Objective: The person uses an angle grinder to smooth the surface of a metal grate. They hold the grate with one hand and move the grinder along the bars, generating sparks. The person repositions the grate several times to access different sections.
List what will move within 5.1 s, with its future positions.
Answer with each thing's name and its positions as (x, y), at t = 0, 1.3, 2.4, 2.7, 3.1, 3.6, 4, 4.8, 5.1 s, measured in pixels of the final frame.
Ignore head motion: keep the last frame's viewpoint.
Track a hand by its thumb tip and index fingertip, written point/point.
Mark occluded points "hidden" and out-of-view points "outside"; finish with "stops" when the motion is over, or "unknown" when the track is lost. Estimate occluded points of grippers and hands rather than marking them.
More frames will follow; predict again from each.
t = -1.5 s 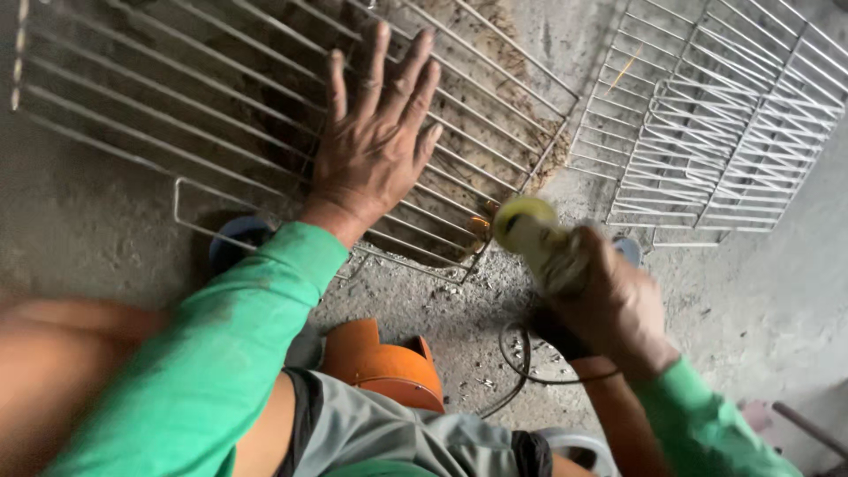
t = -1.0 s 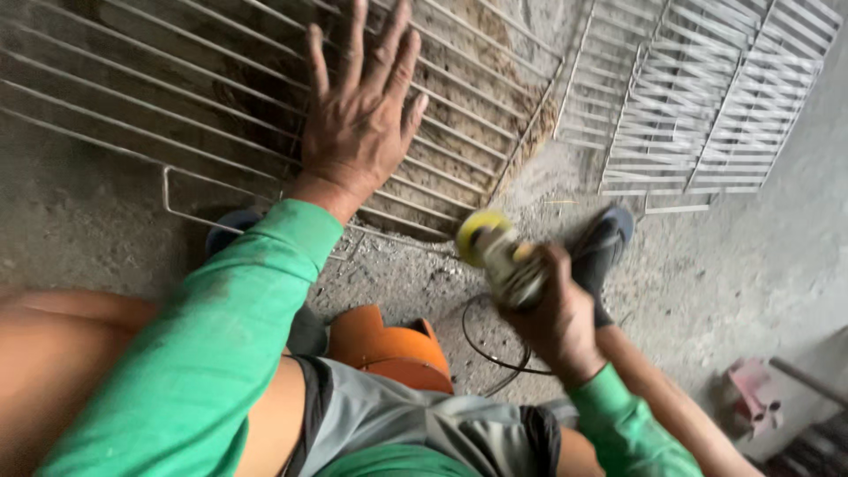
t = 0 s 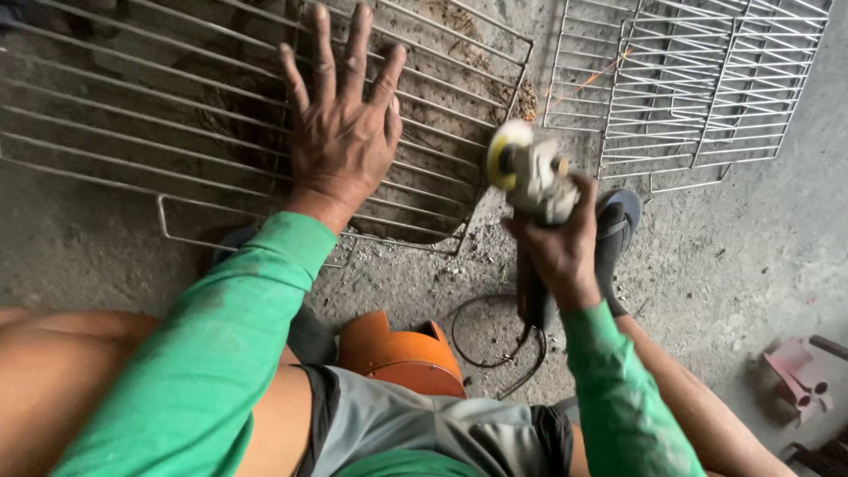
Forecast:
metal wire grate with handle: (278, 106) (263, 104) (253, 119) (258, 118) (264, 114) (269, 115) (267, 109) (251, 113) (257, 115)
angle grinder with yellow disc: (541, 192) (500, 269) (521, 215) (536, 195) (508, 259) (538, 203) (569, 159) (478, 289) (533, 220)
left hand: (388, 104)/(403, 55) (392, 95)/(397, 39) (398, 102)/(396, 43) (400, 100)/(401, 41) (396, 94)/(398, 38) (402, 102)/(408, 51) (401, 98)/(407, 56) (382, 92)/(386, 34) (382, 88)/(382, 27)
right hand: (507, 220)/(555, 177) (488, 274)/(519, 242) (516, 227)/(542, 204) (531, 233)/(556, 206) (495, 274)/(527, 246) (530, 213)/(557, 182) (550, 195)/(591, 150) (482, 301)/(500, 262) (514, 243)/(546, 209)

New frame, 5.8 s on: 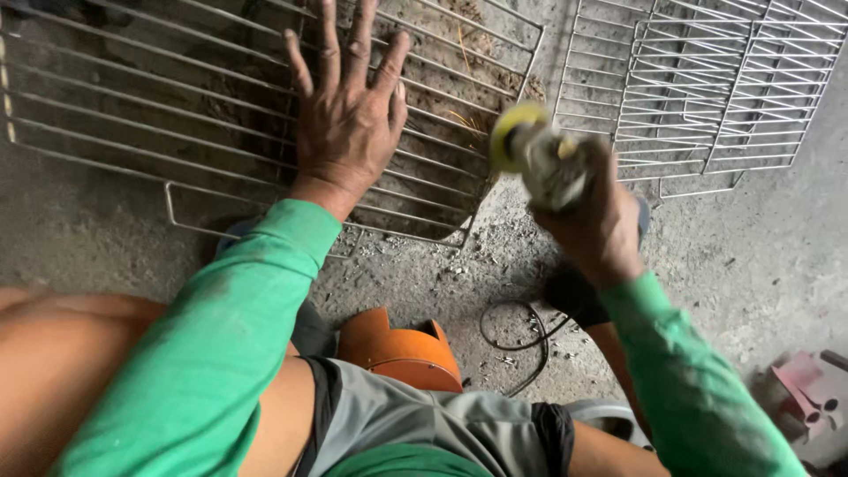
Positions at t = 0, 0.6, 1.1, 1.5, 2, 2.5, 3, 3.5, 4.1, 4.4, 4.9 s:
metal wire grate with handle: (285, 99) (284, 74) (294, 68) (298, 72) (319, 115) (328, 108) (314, 88) (311, 174) (421, 107) (409, 156) (412, 187)
angle grinder with yellow disc: (554, 170) (541, 221) (604, 117) (538, 246) (588, 270) (628, 285) (679, 309) (694, 338) (659, 317) (636, 319) (621, 318)
left hand: (394, 80)/(408, 32) (391, 50)/outside (388, 61)/(391, 4) (398, 69)/(400, 14) (445, 145)/(413, 75) (438, 97)/outside (315, 23)/outside (391, 162)/(410, 74) (329, 68)/outside (373, 130)/(341, 130) (456, 184)/(456, 205)
right hand: (537, 191)/(574, 151) (528, 233)/(568, 182) (565, 152)/(640, 92) (526, 263)/(562, 210) (562, 271)/(607, 248) (594, 292)/(651, 262) (654, 334)/(721, 275) (635, 363)/(740, 291) (639, 359)/(682, 272) (615, 352)/(657, 259) (599, 334)/(622, 265)

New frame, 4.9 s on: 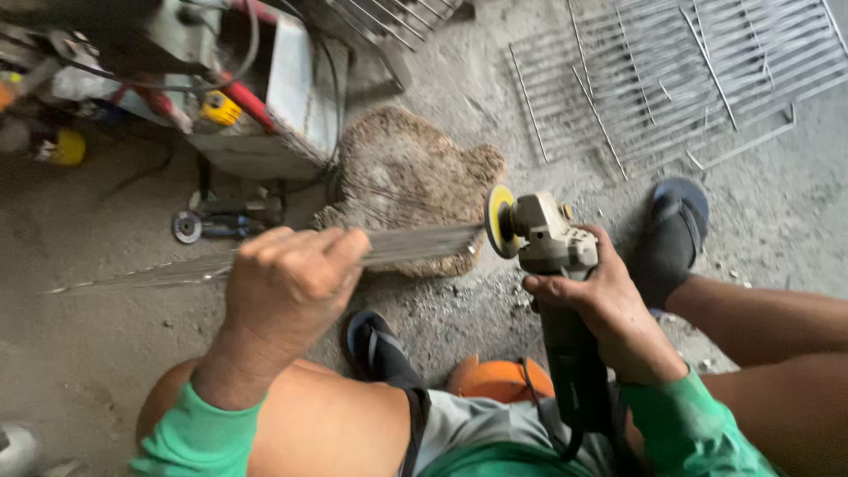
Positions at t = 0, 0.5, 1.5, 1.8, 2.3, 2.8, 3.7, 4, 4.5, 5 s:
metal wire grate with handle: (331, 254) (355, 241) (370, 231) (371, 230) (369, 225) (386, 220) (364, 222) (342, 240) (303, 257) (292, 244)
angle grinder with yellow disc: (559, 265) (556, 268) (560, 274) (559, 274) (564, 267) (557, 266) (558, 253) (542, 260) (510, 242) (527, 264)
left hand: (354, 246)/(343, 253) (358, 240)/(354, 242) (368, 229)/(369, 234) (371, 228)/(368, 237) (378, 241)/(373, 252) (394, 221)/(386, 238) (353, 240)/(346, 227) (340, 243)/(324, 243) (327, 254)/(293, 261) (316, 264)/(292, 261)
right hand: (532, 280)/(554, 231) (536, 287)/(552, 242) (545, 279)/(544, 258) (546, 279)/(543, 257) (548, 277)/(555, 252) (543, 286)/(551, 261) (535, 293)/(571, 218) (506, 298)/(546, 205) (475, 292)/(520, 205) (495, 325)/(543, 216)

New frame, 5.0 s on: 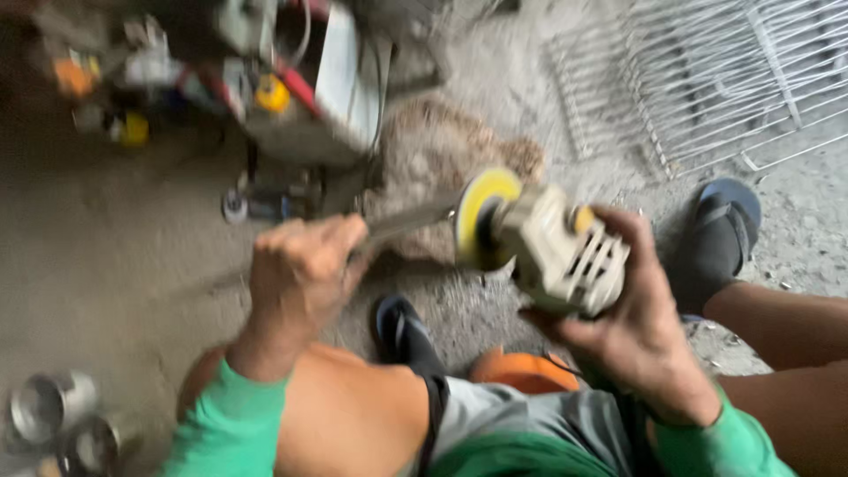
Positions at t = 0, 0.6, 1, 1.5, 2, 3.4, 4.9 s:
metal wire grate with handle: (351, 238) (341, 231) (345, 226) (351, 226) (343, 231) (314, 250) (371, 254)
angle grinder with yellow disc: (567, 265) (583, 287) (579, 292) (565, 285) (553, 282) (543, 326) (574, 241)
left hand: (370, 258)/(351, 254) (372, 260)/(353, 265) (381, 267)/(366, 269) (400, 294)/(378, 275) (396, 324)/(385, 300) (387, 324)/(365, 333) (391, 243)/(356, 246)
right hand: (534, 321)/(584, 220) (568, 336)/(580, 241) (565, 349)/(570, 250) (566, 326)/(566, 264) (540, 318)/(548, 261) (567, 370)/(529, 287) (541, 282)/(579, 201)

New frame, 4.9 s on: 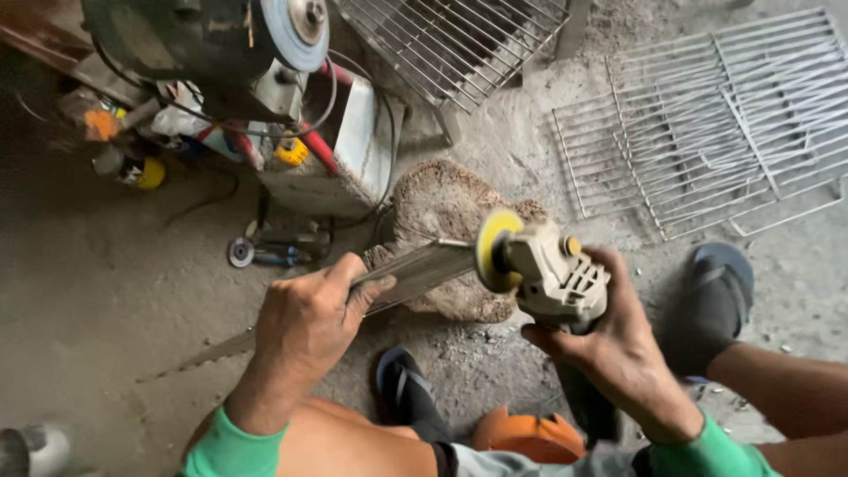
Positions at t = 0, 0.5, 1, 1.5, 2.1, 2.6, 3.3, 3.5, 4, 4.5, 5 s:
metal wire grate with handle: (364, 289) (359, 285) (362, 291) (376, 276) (373, 289) (373, 287) (373, 289) (371, 294) (374, 283) (371, 280) (374, 267)
angle grinder with yellow disc: (562, 289) (569, 273) (568, 288) (555, 275) (491, 250) (493, 247) (486, 258) (486, 250) (524, 238) (528, 242) (538, 245)
left hand: (385, 279)/(349, 280) (371, 284)/(360, 278) (389, 291)/(358, 290) (378, 272)/(348, 271) (373, 255)/(365, 246) (374, 258)/(367, 247) (376, 252)/(366, 246) (372, 251)/(364, 244) (362, 246)/(350, 244) (350, 253)/(332, 254) (355, 267)/(333, 266)
right hand: (529, 328)/(567, 251) (534, 337)/(564, 232) (550, 350)/(557, 255) (530, 312)/(556, 249) (488, 293)/(535, 219) (494, 271)/(530, 211) (482, 294)/(516, 232) (485, 290)/(520, 223) (496, 267)/(540, 214) (502, 272)/(538, 216) (516, 285)/(544, 225)

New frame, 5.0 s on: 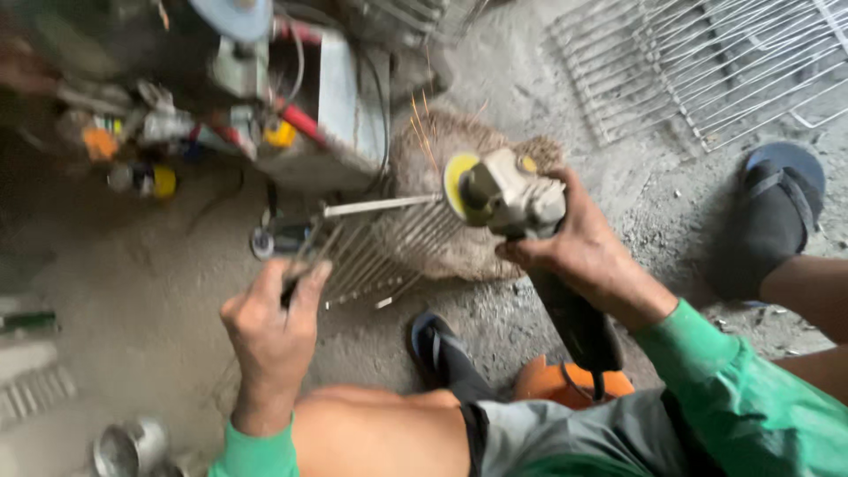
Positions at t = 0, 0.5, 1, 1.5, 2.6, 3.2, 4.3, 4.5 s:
metal wire grate with handle: (344, 268) (345, 283) (325, 259) (283, 241) (289, 244) (294, 239) (309, 270) (306, 260)
angle grinder with yellow disc: (525, 207) (523, 217) (516, 237) (513, 276) (502, 319) (500, 295) (501, 276) (506, 246)
left hand: (323, 272)/(301, 275) (306, 285)/(289, 290) (339, 300)/(312, 300) (336, 310)/(329, 309) (364, 327)/(343, 333) (351, 337)/(333, 333) (323, 321)/(321, 301) (324, 322)/(320, 305)
right hand: (504, 257)/(531, 182) (504, 268)/(515, 201) (511, 282)/(521, 214) (515, 318)/(516, 254) (514, 377)/(500, 301) (509, 332)/(501, 269) (491, 316)/(505, 235) (490, 301)/(505, 225)

